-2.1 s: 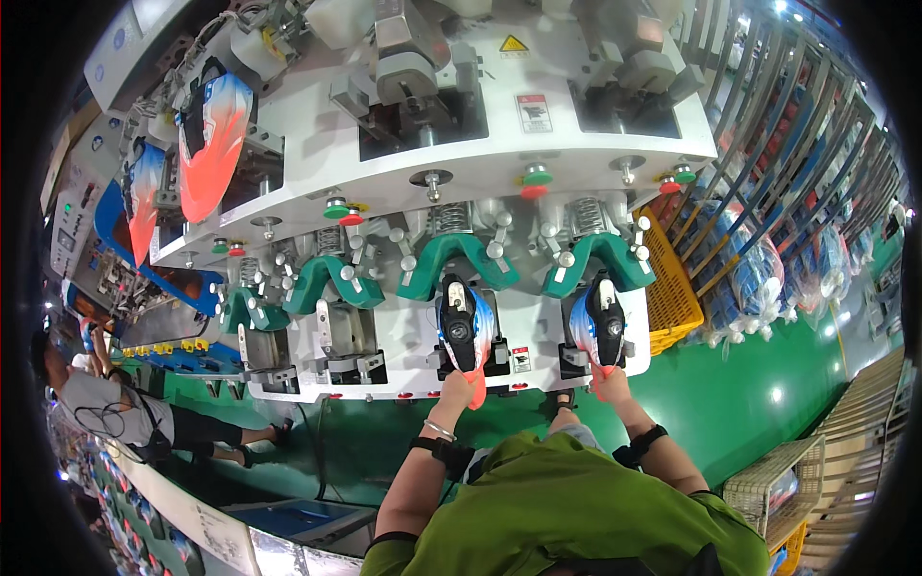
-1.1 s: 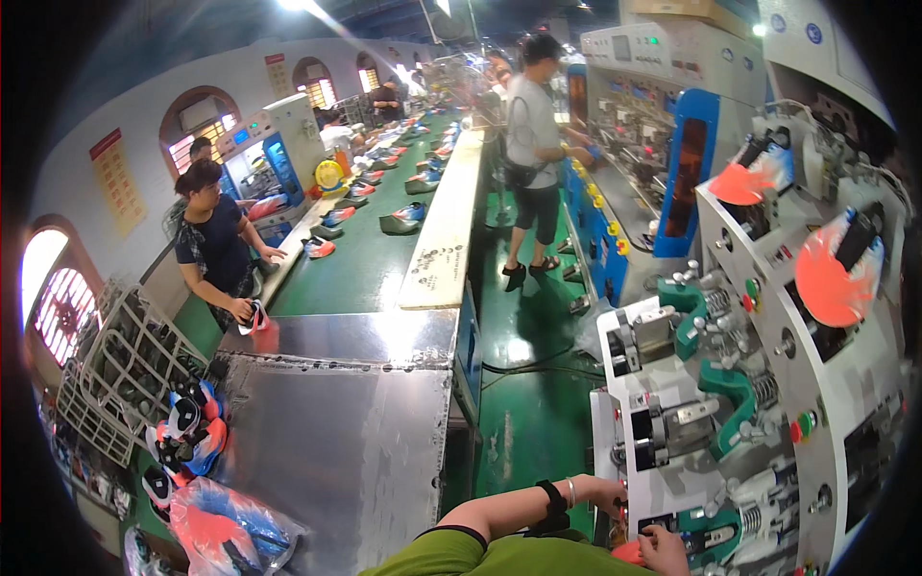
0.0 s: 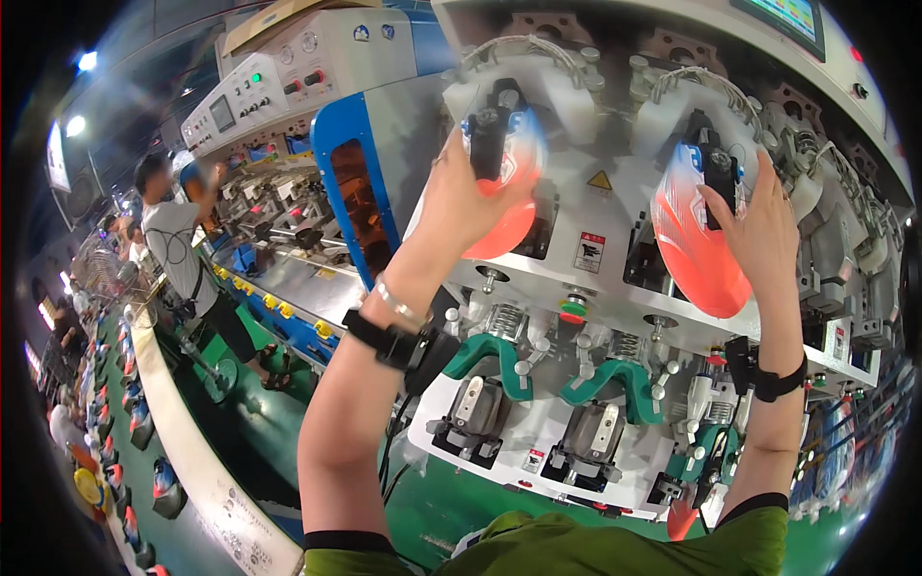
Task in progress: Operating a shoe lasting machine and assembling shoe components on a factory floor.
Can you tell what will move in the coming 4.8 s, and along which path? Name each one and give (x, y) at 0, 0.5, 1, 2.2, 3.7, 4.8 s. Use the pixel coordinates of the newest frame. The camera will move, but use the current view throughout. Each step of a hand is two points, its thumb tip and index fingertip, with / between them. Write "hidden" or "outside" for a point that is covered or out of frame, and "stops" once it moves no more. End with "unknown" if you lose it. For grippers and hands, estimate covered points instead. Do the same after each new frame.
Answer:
blue and orange shoe upper: (500, 173) (511, 145) (459, 412) (461, 426) hidden (455, 442)
blue and orange shoe upper: (700, 223) (711, 217) (617, 447) (591, 439) hidden hidden
left hand: (528, 188)/(461, 132) (528, 133)/(462, 88) (470, 426)/(437, 385) (453, 458)/(443, 457) outside outside
right hand: (716, 192)/(760, 158) (705, 202)/(740, 177) (610, 458)/(663, 434) (568, 493)/(569, 494) outside unknown

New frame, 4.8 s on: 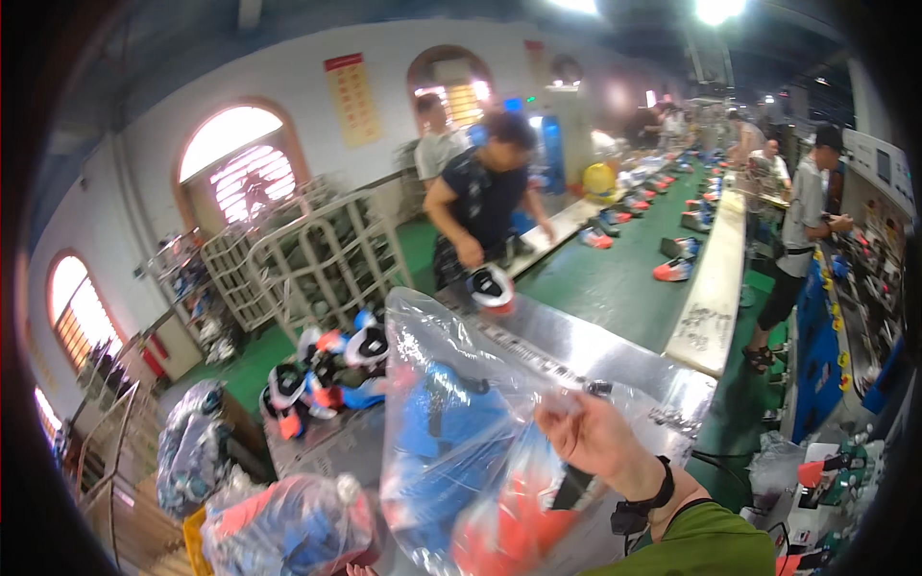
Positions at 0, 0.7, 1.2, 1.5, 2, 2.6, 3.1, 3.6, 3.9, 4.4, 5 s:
clear plastic bag: (490, 446) (607, 413) (602, 419) (612, 409) (589, 432) (584, 433) (585, 446) (589, 466) (587, 477) (594, 501) (554, 553)
stack of nested shoe uppers: (439, 454) (573, 414) (568, 418) (583, 403) (557, 426) (557, 436) (558, 439) (567, 445) (561, 455) (568, 478) (539, 522)
stack of nested shoe uppers: (526, 511) (645, 406) (642, 407) (644, 406) (622, 428) (623, 427) (621, 450) (625, 469) (624, 478) (636, 494) (604, 549)
left hand: outside (570, 506)/(544, 507) (584, 510)/(561, 512) (578, 510)/(559, 513) (559, 557)/(545, 558) (555, 561)/(534, 560) (521, 543)/(507, 538) (517, 572)/(511, 544) outside outside outside
right hand: (568, 391)/(545, 396) (588, 446)/(586, 426) (586, 440)/(583, 421) (551, 487)/(536, 470) (555, 563)/(533, 562) (550, 557)/(536, 547) (531, 551)/(522, 538) outside/(530, 550) outside outside outside

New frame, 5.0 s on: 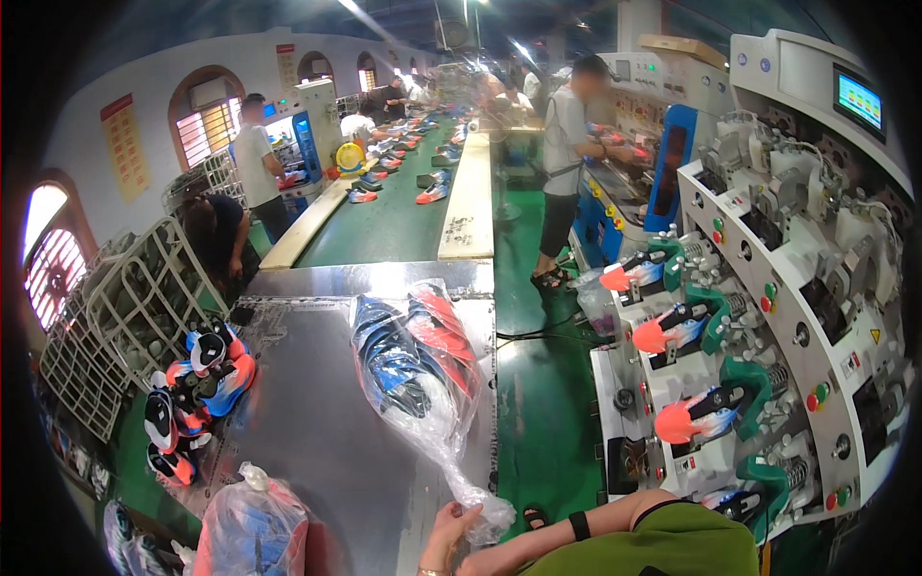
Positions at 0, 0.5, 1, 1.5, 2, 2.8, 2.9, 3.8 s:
clear plastic bag: (418, 372) (422, 404) (420, 442) (393, 482) (422, 488) (398, 424) (394, 426) (350, 378)
stack of nested shoe uppers: (392, 360) (394, 388) (395, 410) (382, 448) (415, 496) (432, 436) (434, 434) (402, 400)
stack of nested shoe uppers: (444, 338) (448, 369) (451, 385) (441, 429) (438, 440) (371, 424) (369, 421) (342, 399)
left hand: (476, 506)/(474, 505) (447, 541)/(456, 539) (438, 568)/(438, 560) outside outside (356, 493)/(321, 460) (356, 500)/(331, 462) (284, 363)/(290, 383)
right hand: outside (458, 512)/(452, 517) (443, 547)/(444, 544) outside (566, 548)/(567, 546) (458, 508)/(483, 480) (450, 524)/(474, 513) (437, 329)/(439, 349)

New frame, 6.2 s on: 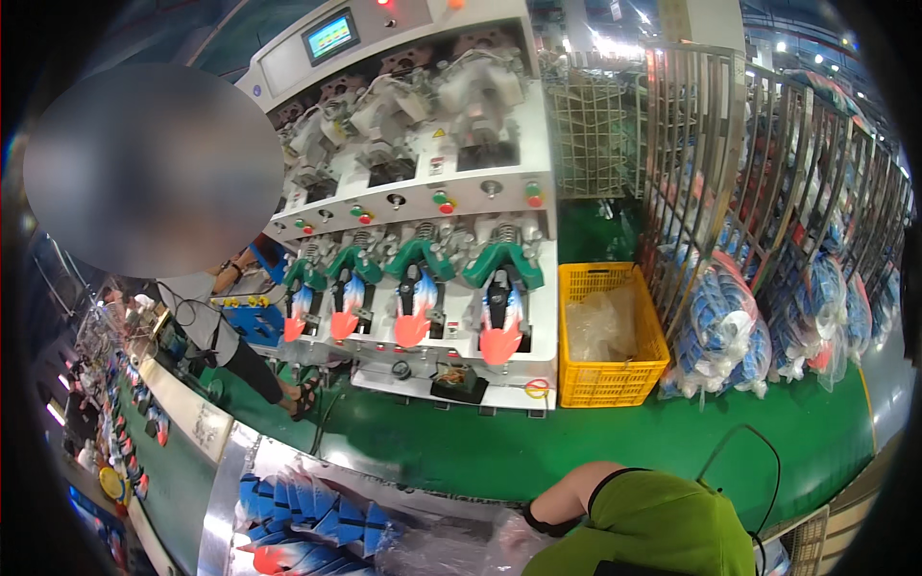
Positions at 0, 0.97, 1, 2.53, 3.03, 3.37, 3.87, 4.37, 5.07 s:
clear plastic bag: (454, 547) (642, 280) (640, 277) hidden hidden hidden hidden hidden hidden
stack of nested shoe uppers: (310, 508) (310, 508) (310, 508) (310, 508) (310, 508) (310, 508) (310, 508) (310, 508) (272, 504)
left hand: (385, 574)/(379, 573) (623, 377)/(620, 368) (626, 367)/(623, 359) (840, 378)/(865, 371) unknown
right hand: (515, 557)/(518, 563) (634, 289)/(632, 282) (631, 280)/(632, 271) (642, 168)/(640, 157) unknown

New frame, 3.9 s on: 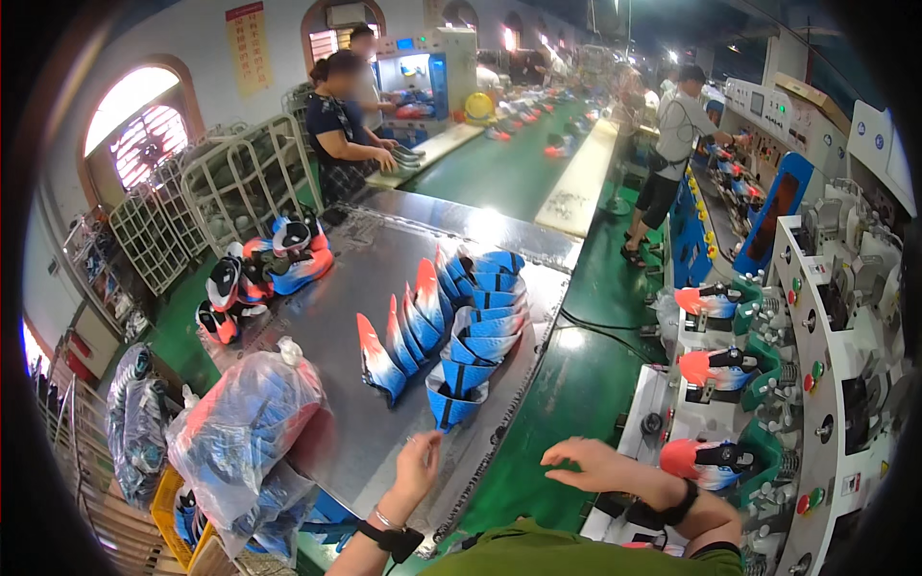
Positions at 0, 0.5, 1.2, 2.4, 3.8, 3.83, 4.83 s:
blue and orange shoe upper: (707, 300) (707, 300) (707, 300) (707, 300) (707, 300) (708, 301) (688, 412)
blue and orange shoe upper: (717, 367) (717, 367) (717, 367) hidden (698, 392) (693, 389) (666, 413)
stack of nested shoe uppers: (480, 340) (480, 340) (493, 301) (506, 276) hidden hidden hidden
left hand: (439, 451)/(442, 440) (455, 447)/(429, 423) (454, 377)/(426, 382) (492, 299)/(487, 292) (703, 324)/(721, 325) (707, 318)/(721, 315) (696, 372)/(730, 381)
right hand: (554, 480)/(550, 465) (538, 472)/(534, 463) (530, 292)/(535, 274) (539, 284)/(539, 282) (713, 364)/(711, 367) (702, 358)/(704, 363) (666, 373)/(675, 394)

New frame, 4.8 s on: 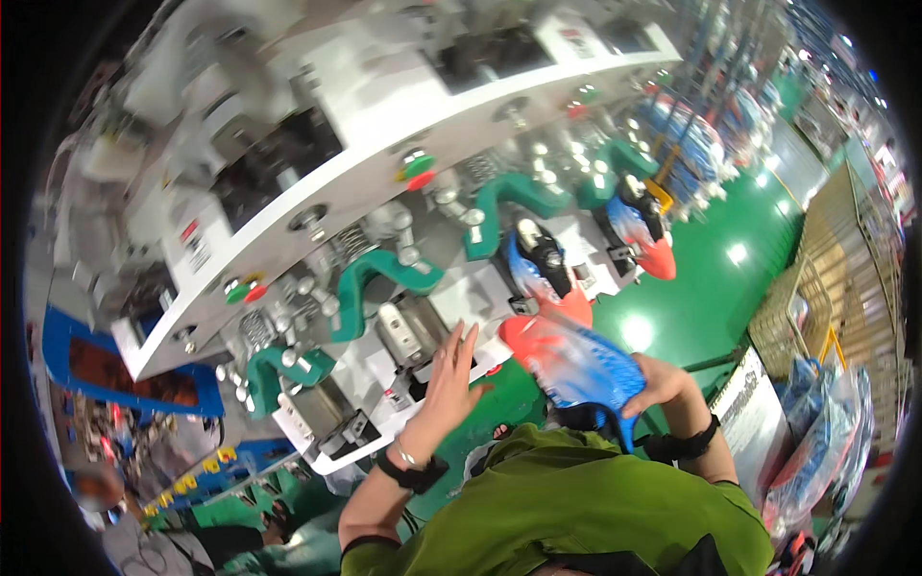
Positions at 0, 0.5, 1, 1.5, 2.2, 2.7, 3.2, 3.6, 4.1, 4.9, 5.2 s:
blue and orange shoe upper: (545, 271) (584, 267) (736, 307) (718, 435) outside outside outside hidden hidden hidden hidden
blue and orange shoe upper: (641, 228) (641, 228) (659, 238) (705, 449) outside outside outside hidden hidden hidden hidden
blue and orange shoe upper: (576, 353) (709, 273) (722, 299) (711, 414) outside outside outside hidden hidden hidden hidden
blue and orange shoe upper: (579, 374) (713, 255) (736, 275) (740, 407) outside outside outside outside outside outside outside
stack of nested shoe uppers: hidden hidden outside outside outside outside outside outside outside (619, 567) (618, 556)
left hand: (488, 388)/(476, 331) (551, 257)/(571, 235) (684, 244)/(664, 233) (653, 271)/(672, 262) outside outside outside outside (671, 565)/(668, 560) (681, 529)/(701, 519) (683, 517)/(697, 499)
right hand: (622, 419)/(597, 387) (679, 326)/(681, 309) (685, 325)/(693, 309) (685, 407)/(697, 404) outside outside outside outside outside outside (599, 569)/(575, 574)

